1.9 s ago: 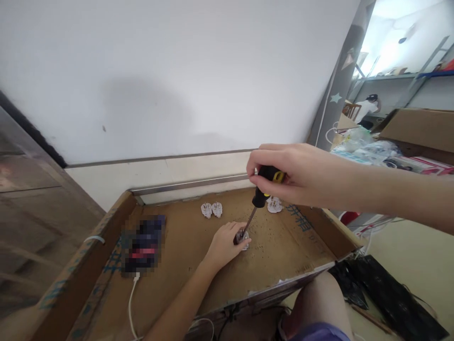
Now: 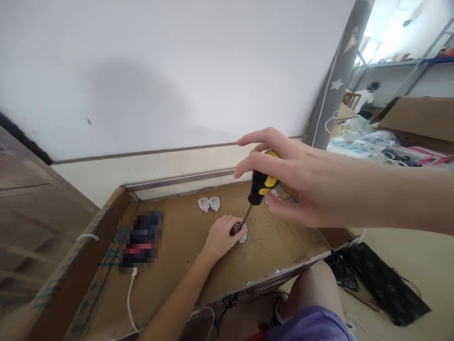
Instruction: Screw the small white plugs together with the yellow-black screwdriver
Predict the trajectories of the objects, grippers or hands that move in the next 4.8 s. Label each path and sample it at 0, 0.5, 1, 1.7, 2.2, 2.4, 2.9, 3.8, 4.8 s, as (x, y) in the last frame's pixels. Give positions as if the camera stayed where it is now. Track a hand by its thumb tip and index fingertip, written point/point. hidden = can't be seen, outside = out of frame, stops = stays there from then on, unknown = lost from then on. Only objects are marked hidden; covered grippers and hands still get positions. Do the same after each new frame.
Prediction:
yellow-black screwdriver: (257, 194) (254, 193) (257, 194) (252, 193) (253, 190) (245, 189) (249, 190) (254, 195) (276, 172)
left hand: (244, 229)/(243, 225) (245, 229)/(242, 224) (244, 228)/(242, 223) (244, 229)/(243, 223) (241, 229)/(242, 222) (240, 229)/(241, 223) (241, 230)/(242, 222) (241, 230)/(242, 223) (235, 220)/(236, 218)
right hand: (264, 193)/(241, 180) (265, 192)/(244, 180) (266, 193)/(244, 180) (263, 193)/(241, 177) (259, 189)/(231, 172) (264, 181)/(225, 159) (262, 188)/(239, 170) (264, 193)/(246, 178) (294, 178)/(285, 155)

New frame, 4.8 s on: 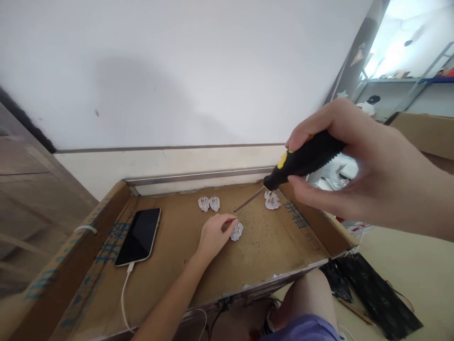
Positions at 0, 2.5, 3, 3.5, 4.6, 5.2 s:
yellow-black screwdriver: (284, 174) (266, 235) (271, 225) stops
left hand: (235, 221)/(236, 220) (224, 239)/(234, 231) (240, 231)/(242, 216) (239, 235)/(239, 220) unknown
right hand: (303, 180)/(298, 158) (274, 268)/(272, 250) (280, 239)/(278, 233) (236, 228)/(239, 220) (233, 229)/(237, 224) (230, 228)/(233, 222)

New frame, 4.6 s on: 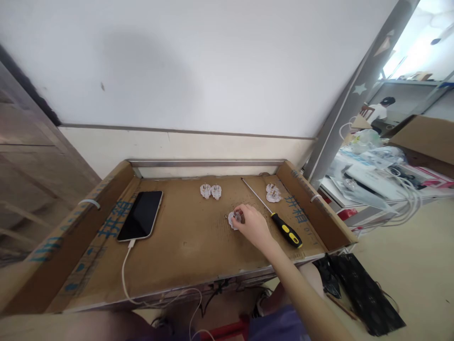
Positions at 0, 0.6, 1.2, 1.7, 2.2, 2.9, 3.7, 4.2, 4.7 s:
small white plug body: (235, 219) (234, 219) (236, 209) (235, 206) (234, 214) stops
translucent plug cover: hidden hidden (237, 209) (238, 205) (236, 202) (233, 199) (234, 199) (244, 198) (243, 198)
right hand: (232, 217)/(236, 213) (230, 216)/(232, 211) (230, 211)/(233, 203) (231, 202)/(234, 199) (237, 198)/(237, 194) (236, 199)/(234, 195) (238, 197)/(237, 193) (248, 193)/(248, 191) (247, 193)/(248, 191)

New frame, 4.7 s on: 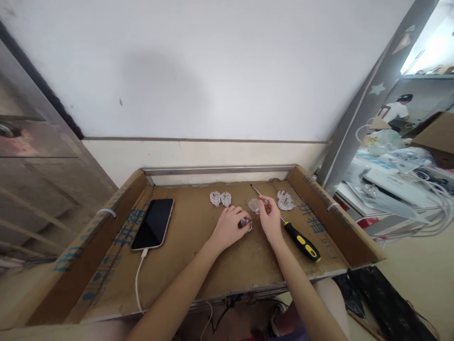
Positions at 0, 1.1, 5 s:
yellow-black screwdriver: (287, 225) (339, 222) (313, 198)
small white plug body: (245, 224) hidden (246, 213)
translucent plug cover: (254, 205) (260, 233) (257, 231)
left hand: (248, 222)/(249, 222) (270, 237)/(267, 233) (263, 234)/(260, 235)
right hand: (258, 200)/(259, 197) (337, 230)/(344, 218) (322, 180)/(318, 166)

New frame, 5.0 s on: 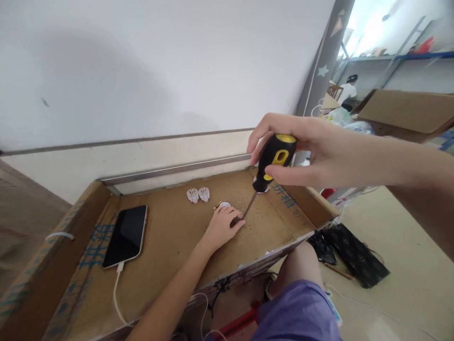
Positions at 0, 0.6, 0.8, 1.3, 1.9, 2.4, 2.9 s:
yellow-black screwdriver: (262, 180) (261, 174) (257, 171) (257, 171) (259, 173) (265, 177) (266, 174)
right hand: (266, 162)/(260, 150) (264, 162)/(255, 149) (251, 146)/(258, 146) (255, 159)/(247, 147) (268, 170)/(253, 156) (283, 174)/(263, 167) (287, 172)/(266, 165)

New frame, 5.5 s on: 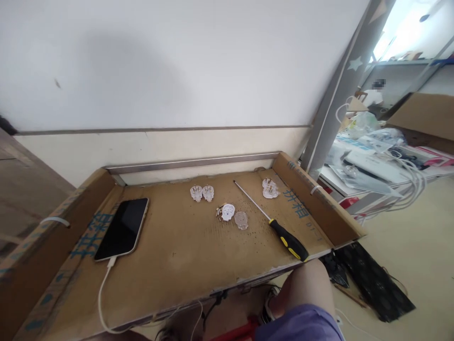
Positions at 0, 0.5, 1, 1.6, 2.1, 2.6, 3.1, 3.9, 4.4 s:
yellow-black screwdriver: (273, 224) (273, 224) (273, 224) (281, 221) (313, 210) (304, 195) (296, 196) stops

